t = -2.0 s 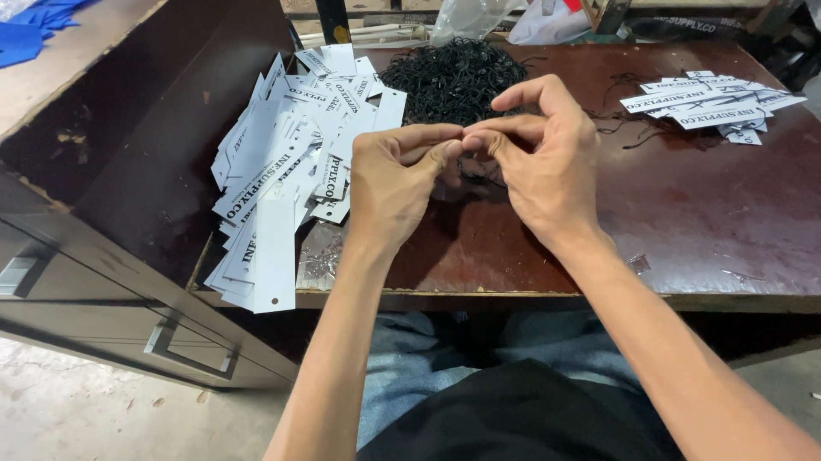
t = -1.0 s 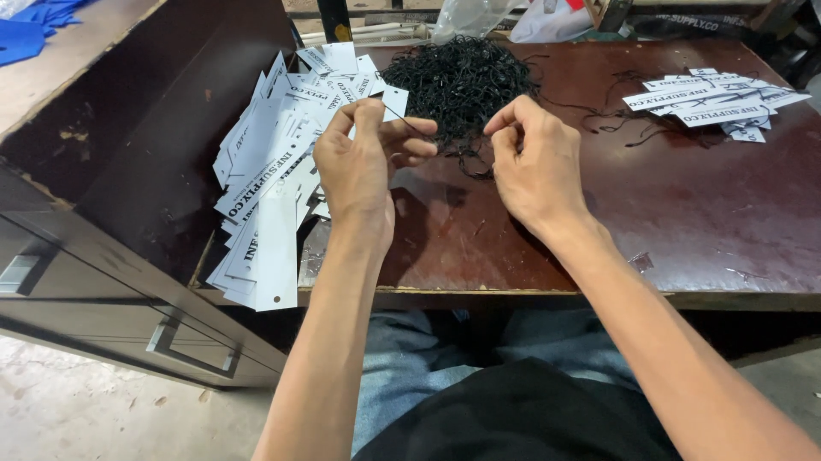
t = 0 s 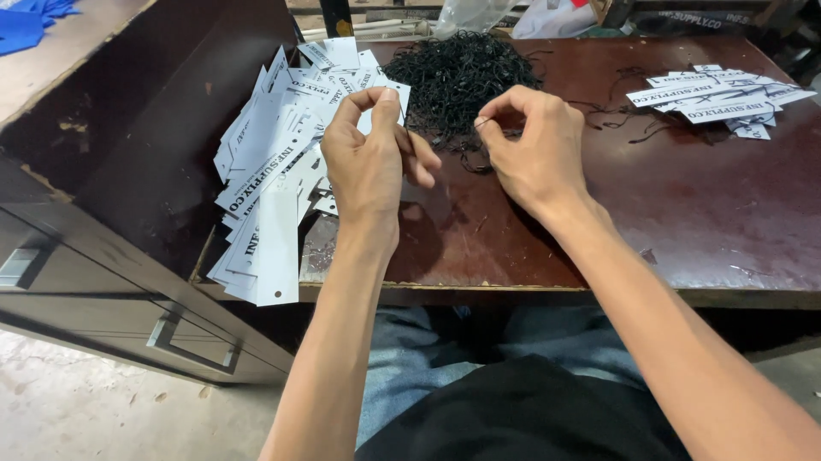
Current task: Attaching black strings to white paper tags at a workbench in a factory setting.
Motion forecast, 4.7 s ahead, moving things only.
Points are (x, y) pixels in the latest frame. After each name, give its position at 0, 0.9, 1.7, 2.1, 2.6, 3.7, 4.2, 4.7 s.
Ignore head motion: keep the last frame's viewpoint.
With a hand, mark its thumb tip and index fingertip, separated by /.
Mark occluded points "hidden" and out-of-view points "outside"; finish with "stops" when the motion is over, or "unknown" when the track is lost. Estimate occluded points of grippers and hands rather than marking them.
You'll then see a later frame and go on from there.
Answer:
white paper tag: (400, 99) (400, 99) (401, 101) (392, 101) (448, 123) (452, 120) (462, 119) (470, 113)
black string: (446, 119) (450, 105) (466, 118) (461, 132) (461, 117) (464, 127) (478, 116) (474, 107)
left hand: (392, 93)/(405, 95) (445, 104)/(446, 106) (422, 123)/(391, 112) (379, 119)/(373, 94) (442, 145)/(375, 82) (430, 132)/(450, 114) (460, 127)/(455, 110) (465, 121)/(469, 115)
right hand: (483, 120)/(479, 119) (454, 99)/(447, 109) (452, 129)/(460, 120) (459, 125)/(459, 130) (460, 123)/(461, 126) (463, 125)/(462, 126) (477, 111)/(478, 113) (469, 111)/(474, 117)

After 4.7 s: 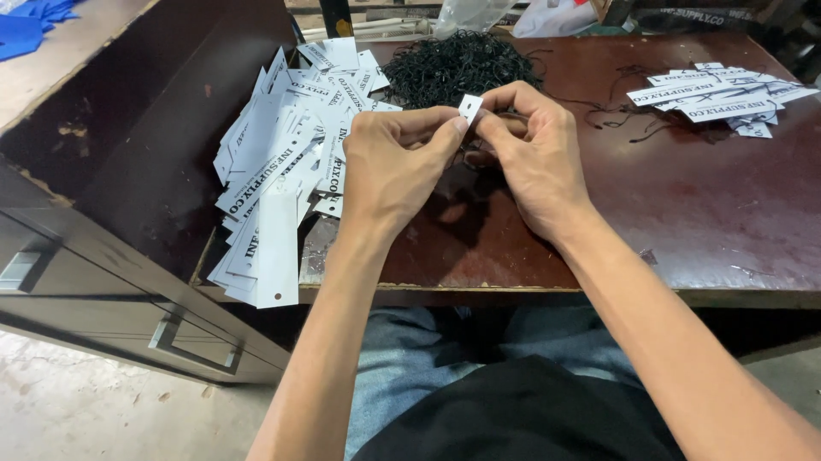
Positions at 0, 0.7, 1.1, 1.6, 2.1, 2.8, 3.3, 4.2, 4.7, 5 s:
white paper tag: (466, 115) (458, 121) (445, 153) (441, 154) (434, 152) (451, 130) (453, 130) (453, 124) (458, 114) (458, 114)
black string: (471, 108) (470, 117) (467, 107) (467, 113) (453, 115) (425, 82) (420, 96) (443, 113) (450, 107) (441, 92)
left hand: (461, 122)/(466, 116) (462, 134)/(473, 106) (456, 114)/(464, 92) (453, 113)/(465, 97) (437, 107)/(445, 91) (405, 76)/(405, 75) (388, 89)/(388, 91) (450, 156)/(445, 154) (459, 164)/(470, 161) (444, 123)/(451, 139)
right hand: (467, 112)/(472, 118) (472, 118)/(469, 119) (458, 117)/(453, 117) (451, 117)/(450, 117) (458, 124)/(462, 118) (446, 142)/(463, 123) (452, 138)/(465, 122) (464, 132)/(469, 110) (460, 122)/(475, 103) (457, 118)/(472, 104)

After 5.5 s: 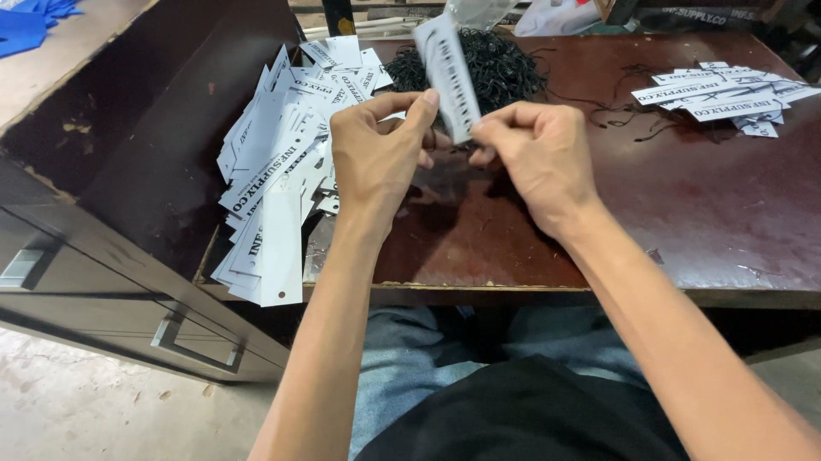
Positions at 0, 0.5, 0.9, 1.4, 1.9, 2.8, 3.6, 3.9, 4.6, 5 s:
white paper tag: (448, 79) (694, 36) (737, 87) stops
black string: hidden hidden hidden hidden (469, 145) (472, 128) (464, 112) (492, 126) (470, 153) (488, 144)
left hand: (434, 96)/(439, 96) (415, 96)/(428, 122) (417, 103)/(430, 127) (434, 125)/(444, 160) (434, 125)/(444, 156) (470, 136)/(478, 108) (430, 120)/(442, 130) (450, 129)/(459, 124) (433, 152)/(437, 158) (479, 146)/(468, 134)
right hand: (468, 125)/(463, 132) (673, 80)/(684, 81) (670, 67)/(686, 98) (493, 118)/(497, 108) (470, 135)/(479, 139) (458, 104)/(466, 120) (484, 113)/(491, 114) (533, 97)/(533, 98) (511, 132)/(501, 117) (484, 167)/(474, 113)

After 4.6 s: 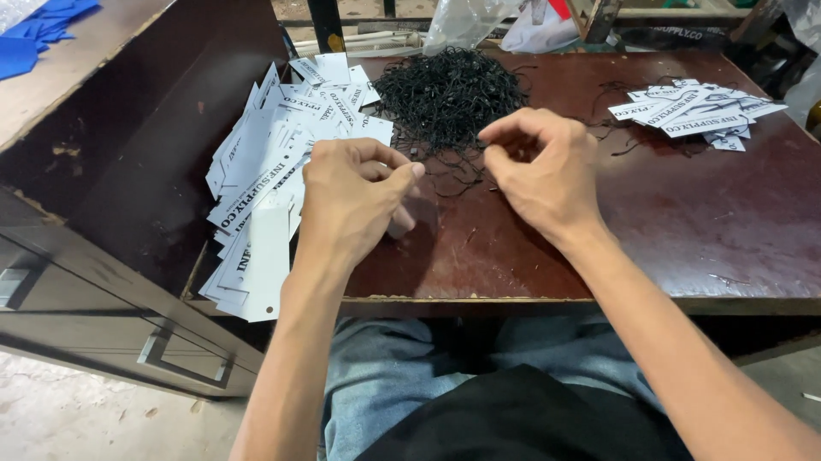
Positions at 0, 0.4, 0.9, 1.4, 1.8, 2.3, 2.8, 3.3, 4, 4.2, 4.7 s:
white paper tag: (372, 131) (372, 131) (376, 132) (379, 133) (382, 133) (385, 122) (450, 121) (455, 141) (462, 153) (461, 159) (469, 162)
black string: (453, 170) (469, 162) (472, 157) (464, 150) (465, 152) (471, 140) (484, 143) (479, 138) (484, 132) stops
left hand: (417, 171)/(421, 175) (460, 164)/(450, 153) (473, 160)/(447, 148) (460, 155)/(437, 142) (374, 163)/(369, 136) (360, 133)/(362, 119) (433, 144)/(438, 138) (445, 151)/(460, 137) (458, 156)/(467, 127) (459, 158)/(463, 119) (476, 157)/(487, 121)
right hand: (492, 150)/(482, 136) (467, 184)/(455, 133) (477, 172)/(445, 148) (469, 150)/(462, 140) (471, 153)/(466, 146) (478, 140)/(470, 131) (486, 140)/(482, 144) (489, 139)/(483, 143) (487, 134)/(476, 137) (495, 127)/(485, 134) (483, 130)/(481, 137)

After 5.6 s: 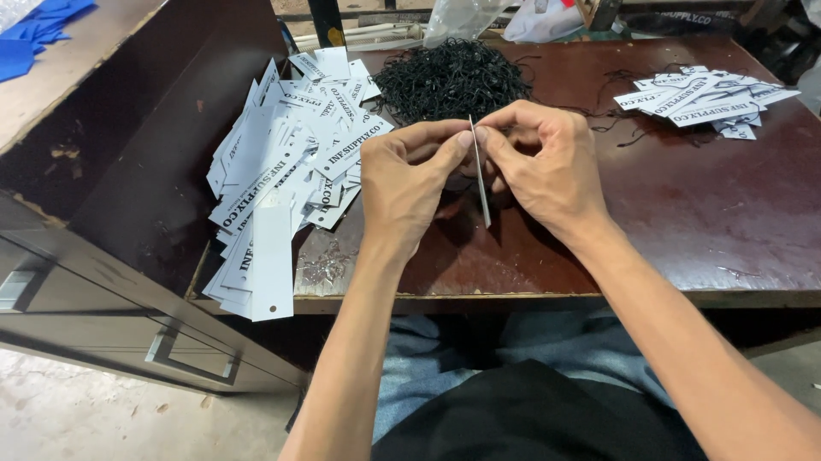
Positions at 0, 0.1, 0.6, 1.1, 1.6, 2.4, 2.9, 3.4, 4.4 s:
white paper tag: (480, 172) (479, 173) (464, 177) (463, 173) (478, 161) (487, 140) (472, 108) (429, 130) (523, 49)
black string: (475, 129) (471, 129) (462, 130) (445, 128) (437, 123) (473, 112) (457, 89) (404, 113) hidden
left hand: (469, 139)/(472, 120) (464, 135)/(470, 122) (450, 135)/(457, 135) (433, 132)/(442, 128) (417, 110)/(423, 106) (390, 115)/(395, 119) (440, 131)/(447, 144) (430, 130)/(436, 150) (407, 125)/(411, 120)
right hand: (475, 131)/(463, 132) (471, 133)/(462, 133) (461, 136)/(463, 130) (447, 157)/(454, 134) (477, 133)/(472, 128) (495, 125)/(489, 124) (484, 128)/(500, 120) (442, 169)/(460, 145) (545, 92)/(539, 98)

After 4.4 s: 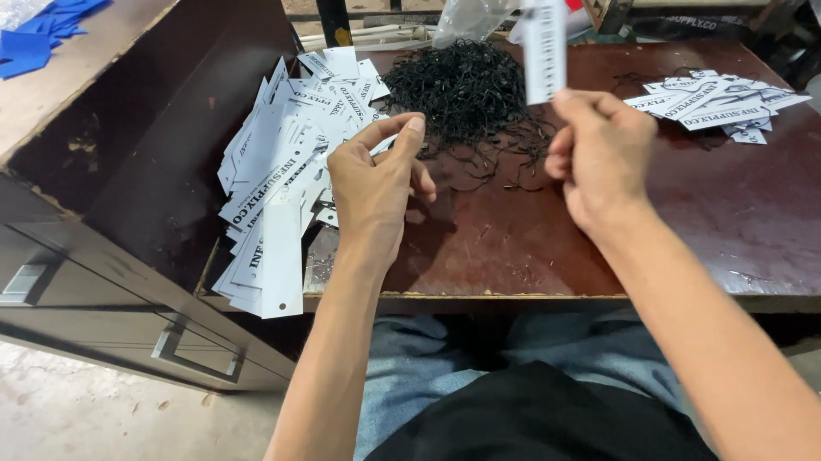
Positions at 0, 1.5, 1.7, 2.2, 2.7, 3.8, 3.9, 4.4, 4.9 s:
white paper tag: (545, 49) (688, 122) stops
black string: hidden (471, 184) (471, 184) (465, 180) (458, 143) (453, 136) (454, 135) (456, 140) (451, 144)
large pile of white paper tags: (294, 170) (294, 170) (294, 170) (294, 170) (294, 170) (294, 170) (294, 170) (294, 170) (305, 145)
left hand: (419, 124)/(423, 119) (416, 135)/(426, 143) (419, 136)/(429, 145) (411, 131)/(420, 140) (451, 127)/(433, 199) (437, 134)/(438, 181) (440, 132)/(456, 170) (408, 175)/(417, 171) (343, 231)/(323, 179)
right hand: (557, 94)/(550, 100) (611, 103)/(627, 92) (560, 114)/(565, 100) (465, 178)/(462, 167) (454, 125)/(464, 145) (444, 134)/(439, 129) (444, 132)/(441, 129) (460, 137)/(455, 139) (453, 144)/(452, 146)

